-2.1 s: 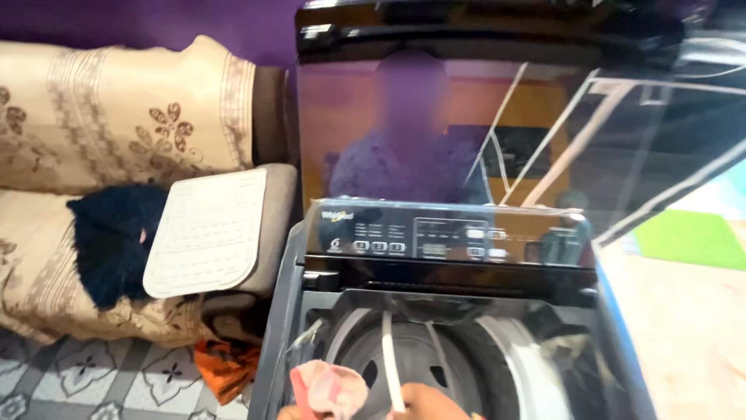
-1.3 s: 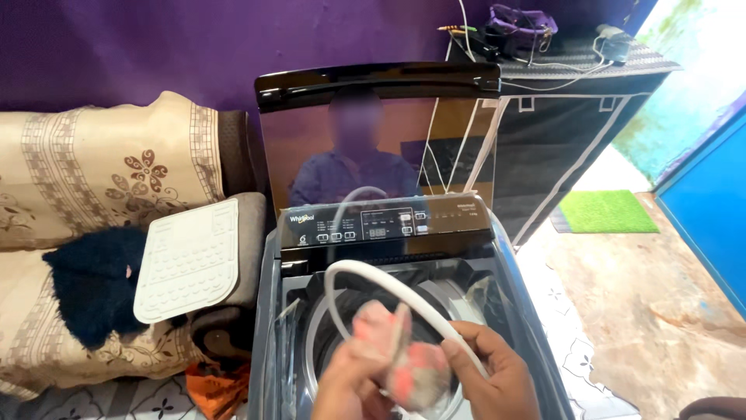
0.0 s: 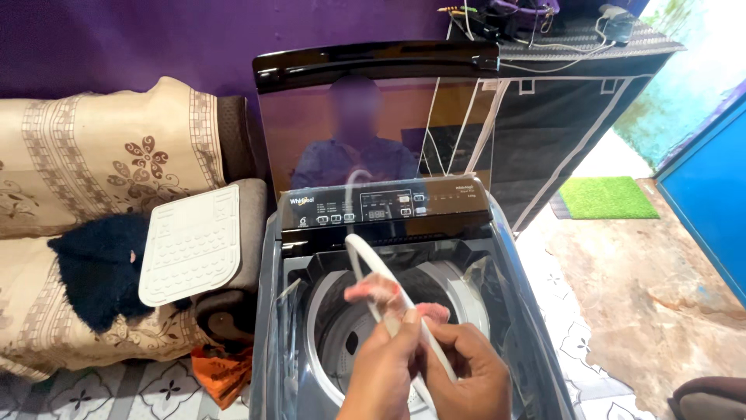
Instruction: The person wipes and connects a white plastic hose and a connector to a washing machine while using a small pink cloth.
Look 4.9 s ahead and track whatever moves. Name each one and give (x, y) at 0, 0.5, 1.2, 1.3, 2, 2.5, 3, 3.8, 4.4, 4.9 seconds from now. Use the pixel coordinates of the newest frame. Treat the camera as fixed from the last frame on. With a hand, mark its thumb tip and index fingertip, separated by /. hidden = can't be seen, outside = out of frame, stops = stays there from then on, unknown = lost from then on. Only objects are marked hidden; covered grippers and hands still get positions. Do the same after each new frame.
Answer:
white plastic hose: (429, 341) (434, 342) (447, 355) (435, 337) (421, 318) (438, 311) (446, 305) (467, 314) (441, 286) (450, 292)
small pink cloth: (390, 301) (395, 302) (404, 283) (398, 278) (376, 248) (395, 267) (406, 272) (423, 282) (404, 259) (416, 256)
left hand: (408, 309)/(425, 304) (404, 299)/(428, 298) (421, 306)/(423, 307) (406, 295)/(416, 298) (365, 247)/(376, 251) (384, 265)/(393, 267) (398, 278)/(406, 285) (422, 303)/(432, 265) (400, 290)/(403, 242) (410, 280)/(427, 252)
right hand: (418, 344)/(421, 324) (425, 350)/(429, 329) (432, 352)/(437, 330) (430, 353)/(436, 328) (438, 357)/(442, 340) (431, 323)/(447, 319) (438, 311)/(449, 299) (451, 314)/(454, 293) (464, 314)/(464, 298) (463, 317)/(462, 298)

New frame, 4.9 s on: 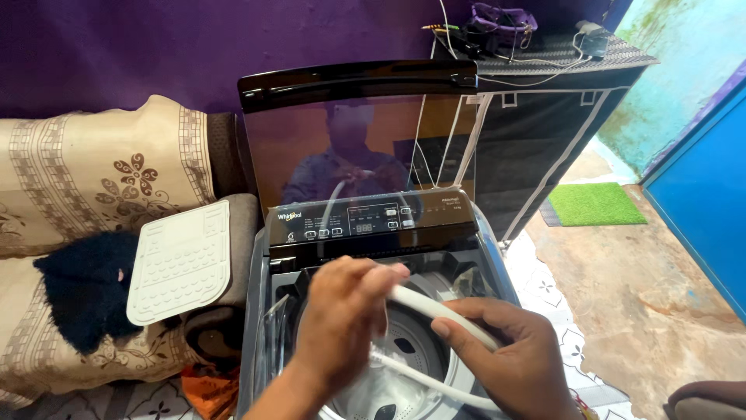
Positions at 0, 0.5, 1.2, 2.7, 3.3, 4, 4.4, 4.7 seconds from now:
white plastic hose: (429, 307) (428, 297) (430, 290) (444, 305) (458, 312) (428, 303) (432, 296) (438, 303)
small pink cloth: (394, 272) (360, 294) (373, 319) (422, 301) (441, 297) (378, 325) (368, 320) (398, 314)
left hand: (389, 295)/(405, 268) (368, 299)/(371, 260) (378, 312)/(385, 268) (405, 316)/(413, 279) (421, 328)/(429, 271) (374, 306)/(392, 285) (367, 309)/(380, 279) (390, 314)/(403, 283)
right hand: (443, 331)/(443, 312) (466, 328)/(461, 312) (451, 307)/(453, 288) (452, 319)/(451, 300) (448, 322)/(447, 304) (446, 320)/(448, 300) (460, 319)/(460, 298) (457, 320)/(458, 301)

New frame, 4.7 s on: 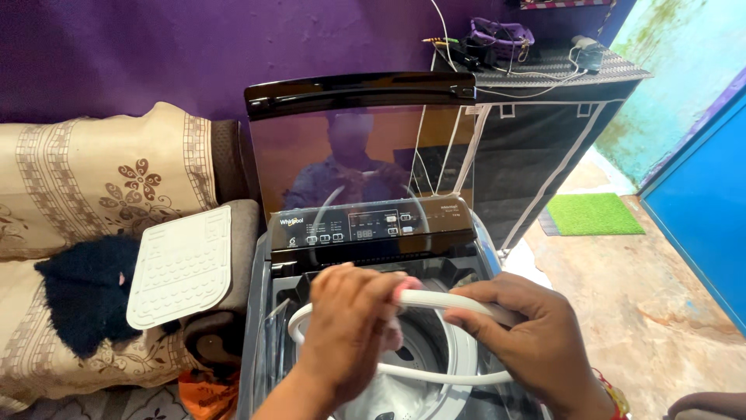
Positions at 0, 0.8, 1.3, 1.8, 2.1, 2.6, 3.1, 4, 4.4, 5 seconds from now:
white plastic hose: (437, 300) (440, 290) (424, 285) (424, 274) (425, 277) (432, 266) (447, 294) (426, 293) (438, 297) (432, 299)
small pink cloth: (397, 310) (390, 310) (377, 314) (352, 318) (378, 307) (355, 315) (421, 292) (351, 317) (403, 294) (379, 312)
left hand: (390, 310)/(403, 281) (387, 305)/(390, 264) (373, 297)/(377, 272) (351, 296)/(355, 273) (374, 293)/(380, 269) (355, 291)/(361, 271) (412, 304)/(416, 270) (348, 305)/(356, 281) (394, 308)/(398, 279) (376, 314)/(381, 283)
right hand: (455, 317)/(456, 299) (468, 313)/(466, 293) (448, 303)/(454, 278) (464, 290)/(465, 266) (452, 297)/(459, 271) (487, 284)/(487, 262) (435, 308)/(440, 286) (451, 310)/(469, 285) (441, 311)/(460, 285) (452, 317)/(464, 294)

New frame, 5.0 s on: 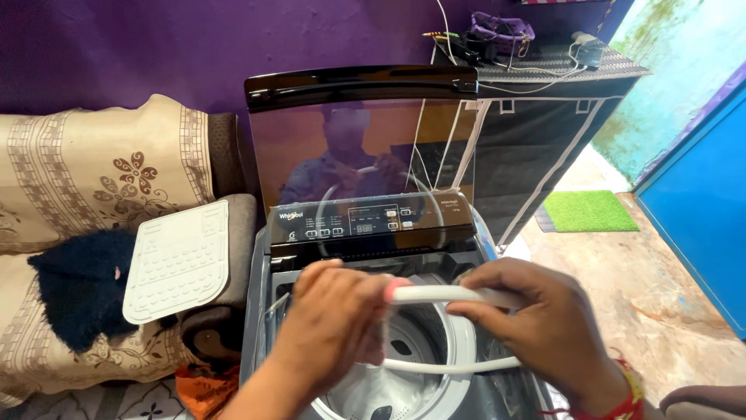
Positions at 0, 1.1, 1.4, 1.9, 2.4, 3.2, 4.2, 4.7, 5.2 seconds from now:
white plastic hose: (437, 293) (443, 285) (448, 260) (435, 263) (425, 273) (433, 264) (440, 247) (441, 286) (440, 260)
small pink cloth: (385, 306) (391, 291) (351, 320) (378, 317) (379, 316) (373, 318) (357, 319) (403, 333) (363, 327)
left hand: (381, 308)/(386, 277) (388, 299)/(390, 268) (351, 285)/(353, 267) (375, 281)/(379, 275) (383, 290)/(383, 276) (374, 289)/(370, 272) (339, 292)/(351, 286) (418, 289)/(405, 279) (351, 295)/(358, 286)
right hand: (457, 311)/(469, 288) (476, 304)/(484, 285) (515, 283)/(525, 264) (463, 286)/(465, 241) (452, 290)/(450, 254) (483, 284)/(478, 252) (510, 276)/(511, 245) (459, 310)/(460, 276) (508, 284)/(507, 252)

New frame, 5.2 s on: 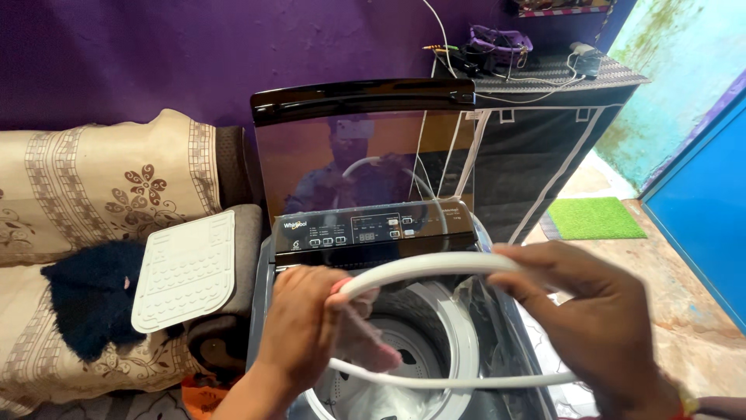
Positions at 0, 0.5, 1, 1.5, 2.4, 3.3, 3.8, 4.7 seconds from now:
white plastic hose: (434, 264) (428, 261) (432, 251) (451, 292) (430, 286) (433, 284) (446, 292) (427, 295)
small pink cloth: (359, 329) (349, 322) (346, 302) (424, 293) (362, 318) (388, 309) (417, 297) (359, 334)
left hand: (348, 298)/(355, 290) (325, 286)/(346, 291) (330, 294)/(332, 269) (412, 303)/(416, 281) (364, 303)/(364, 281) (390, 300)/(388, 281) (412, 307)/(417, 286) (365, 310)/(369, 291)
right hand: (499, 287)/(498, 256) (496, 292)/(494, 260) (506, 284)/(508, 253) (453, 313)/(451, 284) (474, 310)/(471, 278) (462, 306)/(461, 277) (458, 311)/(456, 282) (461, 318)/(458, 285)

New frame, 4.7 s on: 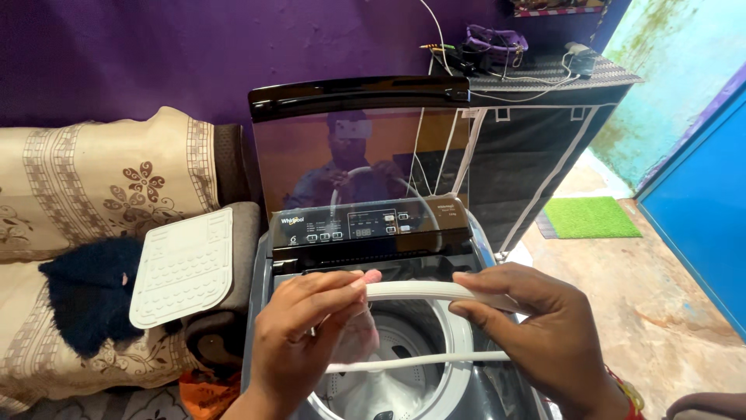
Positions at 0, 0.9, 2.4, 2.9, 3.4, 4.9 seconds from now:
white plastic hose: (425, 289) (440, 299) (459, 312) (443, 313) (466, 311) (435, 293)
small pink cloth: (358, 327) (358, 366) (408, 334) (379, 318) (424, 300) (364, 305)
left hand: (364, 303)/(369, 285) (368, 329)/(382, 311) (410, 360)/(394, 349) (387, 336)/(388, 299) (401, 326)/(425, 302) (366, 305)/(374, 280)
right hand: (459, 313)/(456, 281) (491, 315)/(483, 282) (444, 321)/(440, 301) (455, 333)/(443, 288) (459, 331)/(459, 259) (479, 320)/(486, 263)

